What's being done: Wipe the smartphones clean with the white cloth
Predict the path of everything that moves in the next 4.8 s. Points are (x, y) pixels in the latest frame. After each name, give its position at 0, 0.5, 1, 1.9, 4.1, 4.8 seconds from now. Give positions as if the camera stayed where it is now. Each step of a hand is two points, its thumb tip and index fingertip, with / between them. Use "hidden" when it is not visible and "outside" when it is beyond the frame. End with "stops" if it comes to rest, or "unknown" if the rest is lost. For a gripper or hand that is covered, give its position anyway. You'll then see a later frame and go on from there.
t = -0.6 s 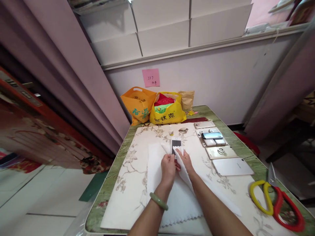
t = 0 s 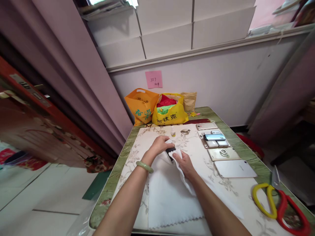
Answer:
small white smartphone: (171, 153) (175, 160) (178, 162) (177, 159) (176, 149) (177, 151)
left hand: (174, 145)/(171, 146) (174, 160)/(171, 162) (179, 159)/(179, 167) (177, 158)/(175, 165) (178, 152)/(177, 155) (180, 157)/(179, 159)
right hand: (175, 153)/(172, 153) (181, 147)/(179, 150) (182, 147)/(180, 149) (183, 148)/(180, 151) (178, 149)/(177, 151) (178, 150)/(178, 152)

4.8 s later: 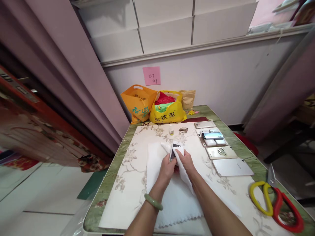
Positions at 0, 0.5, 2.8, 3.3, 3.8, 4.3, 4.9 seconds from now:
small white smartphone: (176, 151) (177, 152) (166, 158) (165, 159) (164, 161) (165, 164) (165, 165)
white cloth: (185, 176) (184, 175) (181, 169) (181, 171) (186, 169) (190, 171) (190, 167)
left hand: (178, 157)/(177, 159) (179, 158)/(178, 159) (158, 153)/(167, 151) (157, 158)/(161, 156) (160, 154)/(165, 151) (155, 152)/(167, 149) (154, 153)/(167, 150)
right hand: (176, 149)/(176, 151) (177, 149)/(177, 151) (183, 147)/(174, 147) (161, 175)/(157, 162) (169, 171)/(167, 158) (171, 165)/(169, 154) (172, 161)/(169, 152)

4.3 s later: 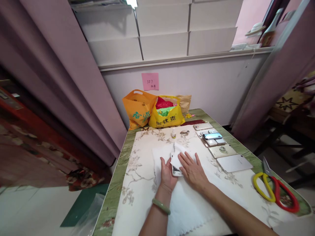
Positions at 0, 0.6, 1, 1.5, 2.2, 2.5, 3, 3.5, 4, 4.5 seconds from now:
white cloth: (202, 170) (200, 166) (203, 171) (200, 177) (192, 165) (195, 168) (195, 166) (196, 168) (201, 173) (181, 172)
right hand: (181, 167)/(178, 156) (182, 163)/(178, 154) (182, 162)/(180, 154) (188, 151)/(186, 153) (165, 156)/(166, 146) (175, 160)/(175, 148) (171, 153)/(171, 144) (166, 165)/(164, 153) (180, 155)/(178, 151) (176, 151)/(173, 150)

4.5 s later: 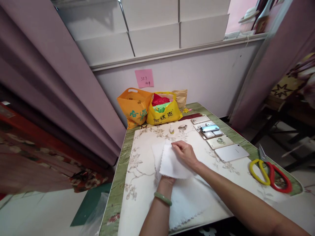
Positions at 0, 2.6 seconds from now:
white cloth: (180, 166) (190, 162)
left hand: (167, 154)/(171, 151) (169, 142)/(170, 142)
right hand: (174, 146)/(171, 145) (179, 149)/(177, 150)

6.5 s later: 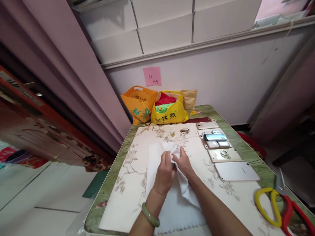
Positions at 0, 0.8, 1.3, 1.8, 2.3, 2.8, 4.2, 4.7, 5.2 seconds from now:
white cloth: (184, 180) (184, 182) (182, 176) (187, 175) (188, 181) (191, 178) (176, 184) (177, 179) (175, 175)
left hand: (171, 165)/(171, 152) (168, 157)/(173, 159) (163, 160)/(171, 157) (157, 162)/(168, 157) (157, 162)/(167, 159) (157, 161)/(170, 157) unknown
right hand: (172, 154)/(176, 146) (177, 149)/(178, 157) (176, 152)/(172, 146) (156, 170)/(157, 156) (162, 181)/(161, 164) (165, 164)/(167, 150) (167, 149)/(168, 149) (152, 170)/(156, 157) (157, 157)/(161, 149)

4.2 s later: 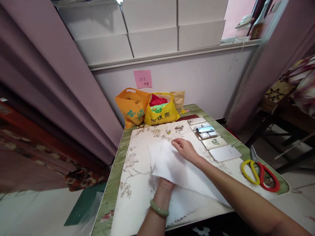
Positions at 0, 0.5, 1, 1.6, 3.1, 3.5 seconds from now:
white cloth: (184, 172) (182, 168) (179, 167) (183, 165) (182, 162) (185, 167)
right hand: (171, 143)/(170, 144) (158, 165)/(159, 154) (160, 153)/(161, 146) (164, 149)/(165, 141) (164, 146)/(163, 143) (166, 160)/(165, 149)

